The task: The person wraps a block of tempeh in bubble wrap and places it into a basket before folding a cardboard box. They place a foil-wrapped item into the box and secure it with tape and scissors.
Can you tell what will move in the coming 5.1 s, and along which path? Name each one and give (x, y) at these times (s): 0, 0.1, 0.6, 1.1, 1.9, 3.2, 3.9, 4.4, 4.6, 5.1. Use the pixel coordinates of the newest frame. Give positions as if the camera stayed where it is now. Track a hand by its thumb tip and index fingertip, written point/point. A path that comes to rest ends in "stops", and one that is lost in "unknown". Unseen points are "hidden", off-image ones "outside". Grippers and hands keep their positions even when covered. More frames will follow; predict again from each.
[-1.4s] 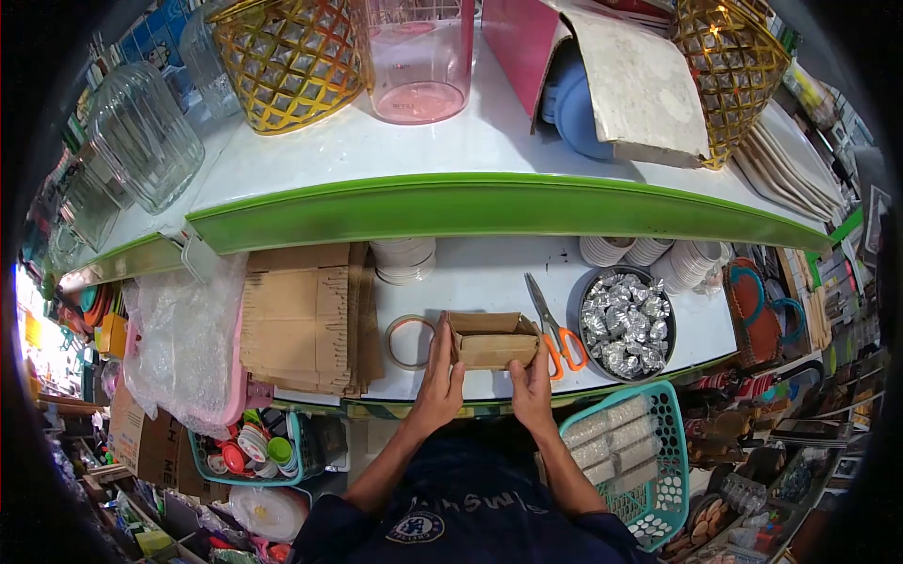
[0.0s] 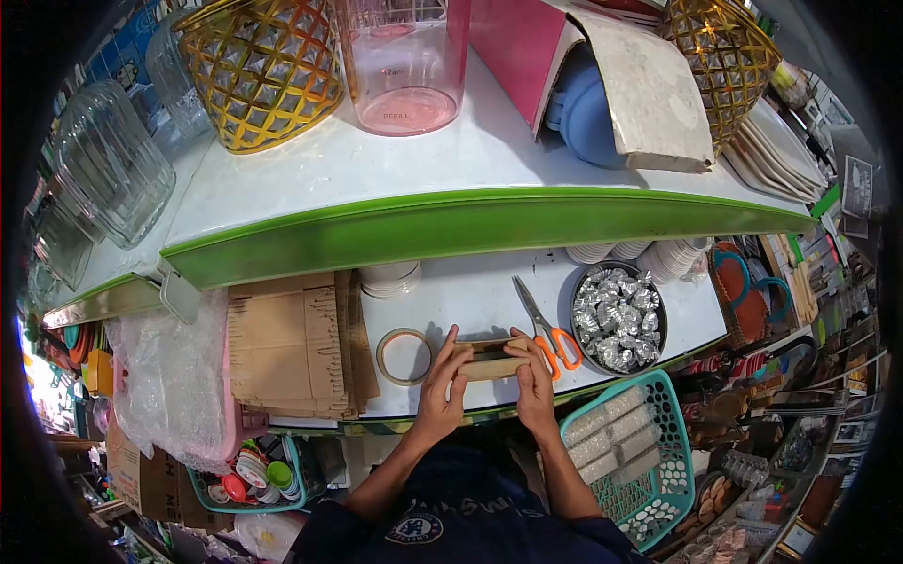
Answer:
roll of clear tape: (404, 355) (404, 355) (404, 355) (404, 355) (420, 360) (459, 417) (451, 414) (443, 414) (442, 416) (442, 427)
left hand: (464, 376)/(468, 347) (464, 375)/(459, 342) (464, 373)/(460, 347) (462, 372)/(461, 352) (429, 393)/(427, 378) (482, 458)/(476, 443) (481, 450)/(473, 437) (468, 445)/(461, 439) (463, 445)/(460, 437) (458, 453)/(452, 449)
right hand: (518, 365)/(510, 342) (518, 364)/(514, 339) (516, 363)/(517, 334) (515, 362)/(513, 344) (514, 366)/(524, 333) (471, 452)/(450, 438) (464, 449)/(445, 437) (460, 439)/(447, 425) (471, 434)/(466, 412) (474, 421)/(481, 416)

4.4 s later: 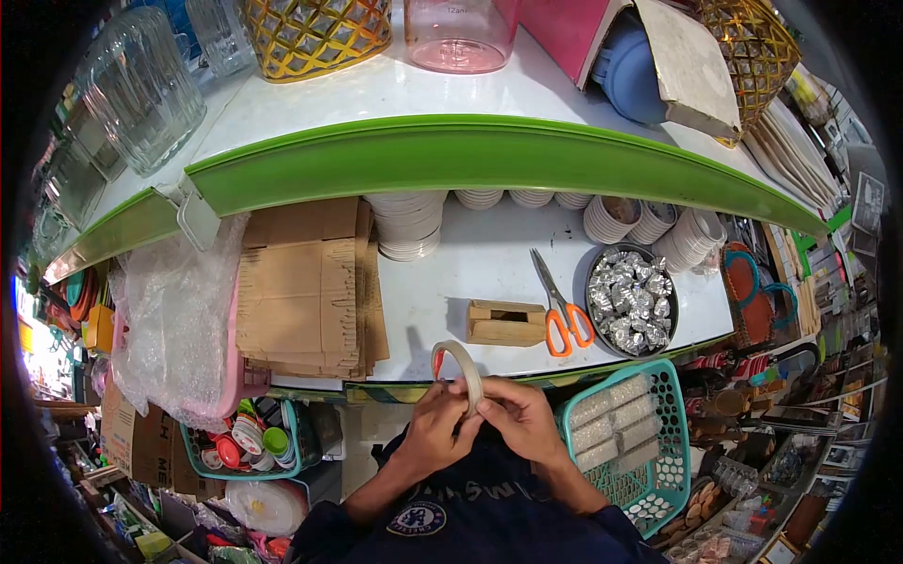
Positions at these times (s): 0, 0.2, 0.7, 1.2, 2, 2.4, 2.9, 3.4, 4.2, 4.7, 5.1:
roll of clear tape: (456, 378) (455, 380) (452, 393) (445, 394) (449, 388) (450, 384) (447, 377) (442, 374) (426, 381) (438, 383) (448, 388)
orange-handled scissors: (557, 302) (557, 302) (557, 302) (557, 302) (557, 302) (557, 301) (555, 318) (568, 367) (499, 398) (502, 404) (507, 404)
left hand: (479, 413)/(473, 405) (474, 411)/(472, 402) (467, 421)/(461, 416) (457, 405)/(445, 366) (462, 391)/(454, 359) (451, 386)/(455, 386) (444, 380)/(448, 381) (424, 365)/(433, 367) (421, 375)/(427, 377) (438, 382)/(441, 382) (439, 388)/(444, 380)
right hand: (473, 403)/(460, 389) (484, 399)/(481, 375) (488, 386)/(495, 382) (469, 394)/(471, 388) (470, 401)/(468, 389) (551, 337)/(554, 329) (556, 350)/(575, 317) (558, 410)/(567, 360) (520, 425)/(508, 382) (527, 435)/(512, 390) (532, 428)/(521, 394)

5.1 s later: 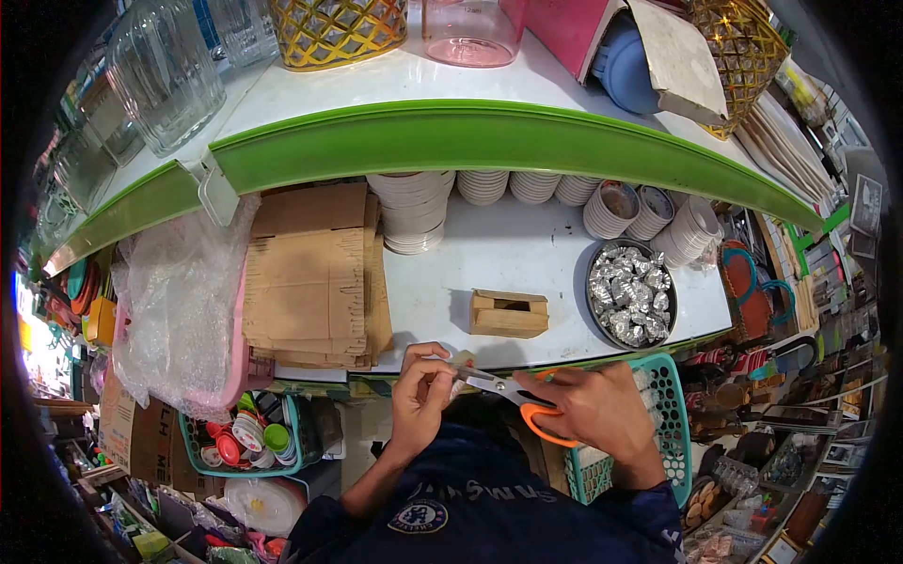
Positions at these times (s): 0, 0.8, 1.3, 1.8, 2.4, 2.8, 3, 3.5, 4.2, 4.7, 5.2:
roll of clear tape: (454, 375) (428, 332) stops
orange-handled scissors: (512, 391) (566, 334) (551, 313) stops
short strip of clear tape: hidden hidden hidden (508, 392) (511, 369) (536, 337) hidden hidden hidden hidden hidden
left hand: (445, 375)/(450, 368) (478, 382)/(462, 326) (490, 386)/(460, 323) (510, 396)/(472, 323) (507, 377)/(476, 315) (491, 342)/(482, 301) (478, 317)/(468, 279) (482, 318)/(482, 293) (482, 317)/(481, 295) (484, 318)/(482, 294) (483, 319)/(482, 303)
right hand: (537, 413)/(526, 379) (570, 359)/(580, 331) (555, 336)/(565, 312) (521, 377)/(522, 359) (524, 367)/(527, 360) (537, 344)/(541, 336) (551, 320)/(564, 286) (532, 322)/(556, 279) stops

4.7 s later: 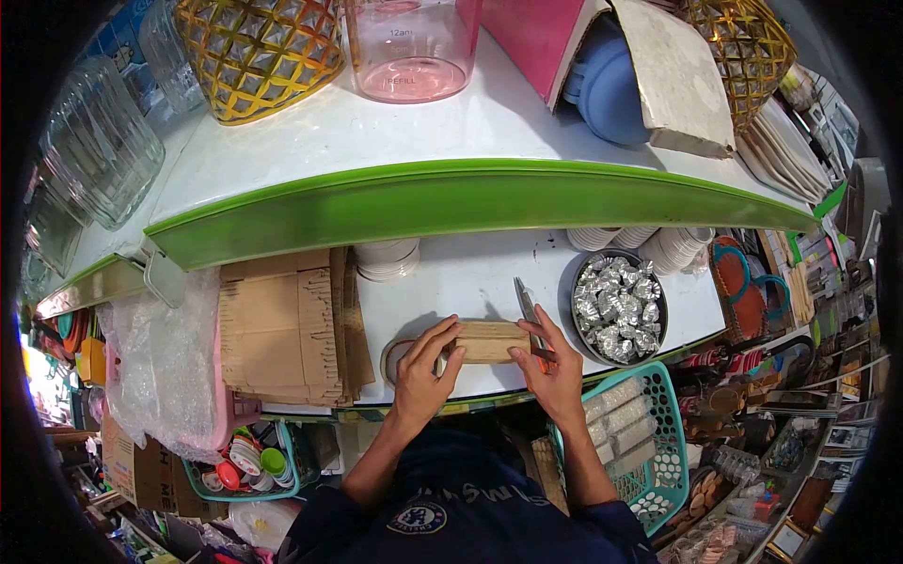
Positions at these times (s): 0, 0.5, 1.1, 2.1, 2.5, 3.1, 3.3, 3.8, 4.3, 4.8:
short strip of clear tape: hidden hidden hidden (465, 330) (464, 330) (483, 316) hidden hidden hidden hidden
left hand: (462, 350)/(458, 326) (462, 352)/(460, 335) (462, 350)/(462, 340) (461, 358)/(453, 339) (462, 361)/(462, 342) stops
right hand: (513, 352)/(535, 305) (513, 349)/(535, 302) (518, 338)/(529, 306) (471, 330)/(475, 326) (468, 330)/(473, 325) (470, 321)/(478, 305) (467, 332)/(472, 313) (465, 332)/(467, 312) (472, 316)/(471, 305) (536, 326)/(531, 313)

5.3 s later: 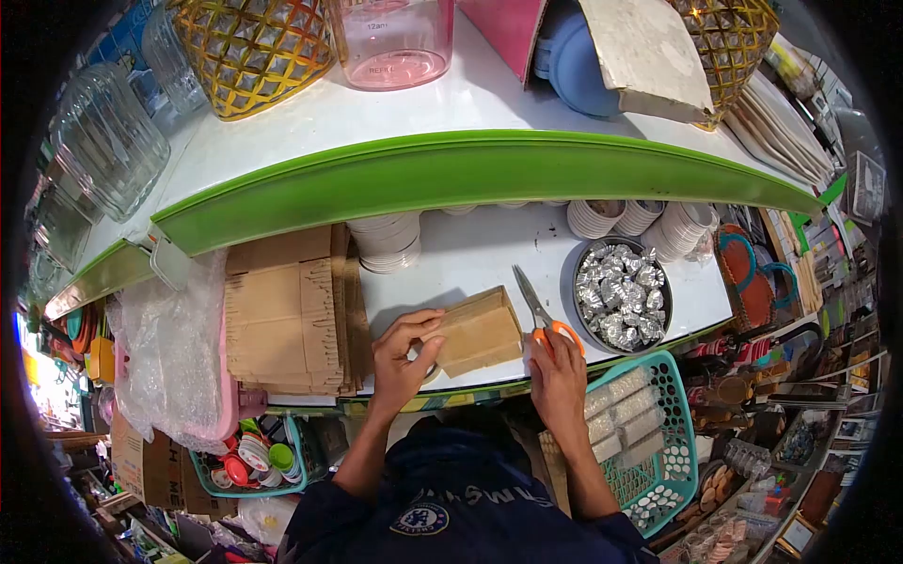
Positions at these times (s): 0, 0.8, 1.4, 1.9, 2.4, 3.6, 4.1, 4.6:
small brown cardboard box: (477, 331) (489, 377) (498, 363) (497, 355) (499, 356) (501, 354) stops
left hand: (441, 340)/(435, 326) (453, 347)/(462, 350) (446, 387)/(449, 355) (467, 412)/(465, 378) (476, 365)/(482, 347) (490, 371)/(493, 330) (497, 374)/(494, 331) (507, 368)/(494, 331)
right hand: (535, 364)/(532, 340) (532, 382)/(512, 360) (516, 381)/(532, 347) (512, 371)/(532, 341) (513, 372)/(532, 338) (537, 347)/(531, 319) (506, 377)/(520, 322) (515, 377)/(525, 319)

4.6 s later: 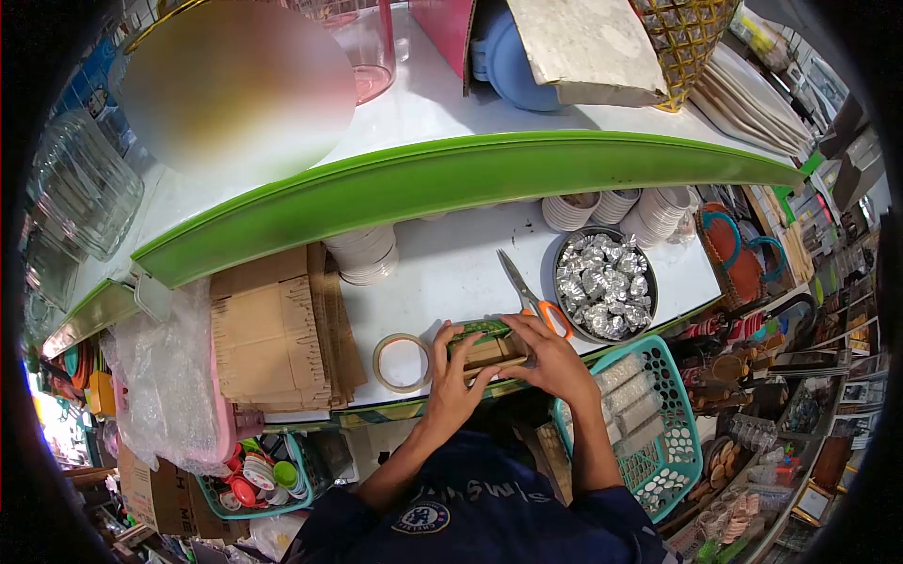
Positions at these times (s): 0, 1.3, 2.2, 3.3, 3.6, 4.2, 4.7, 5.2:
silver foil-wrapped item: hidden (590, 303) (486, 343) stops
silver foil-wrapped item: hidden hidden hidden hidden hidden (599, 318) (504, 340) (497, 338)
left hand: (493, 368)/(476, 333) (489, 372)/(461, 320) (492, 371)/(463, 319) (491, 373)/(475, 330) unknown
right hand: (501, 376)/(506, 318) (580, 300)/(582, 295) (498, 353)/(499, 343) (524, 341)/(525, 329) (575, 307)/(580, 293) (576, 303)/(576, 299) (517, 349)/(514, 339) (512, 349)/(510, 337)

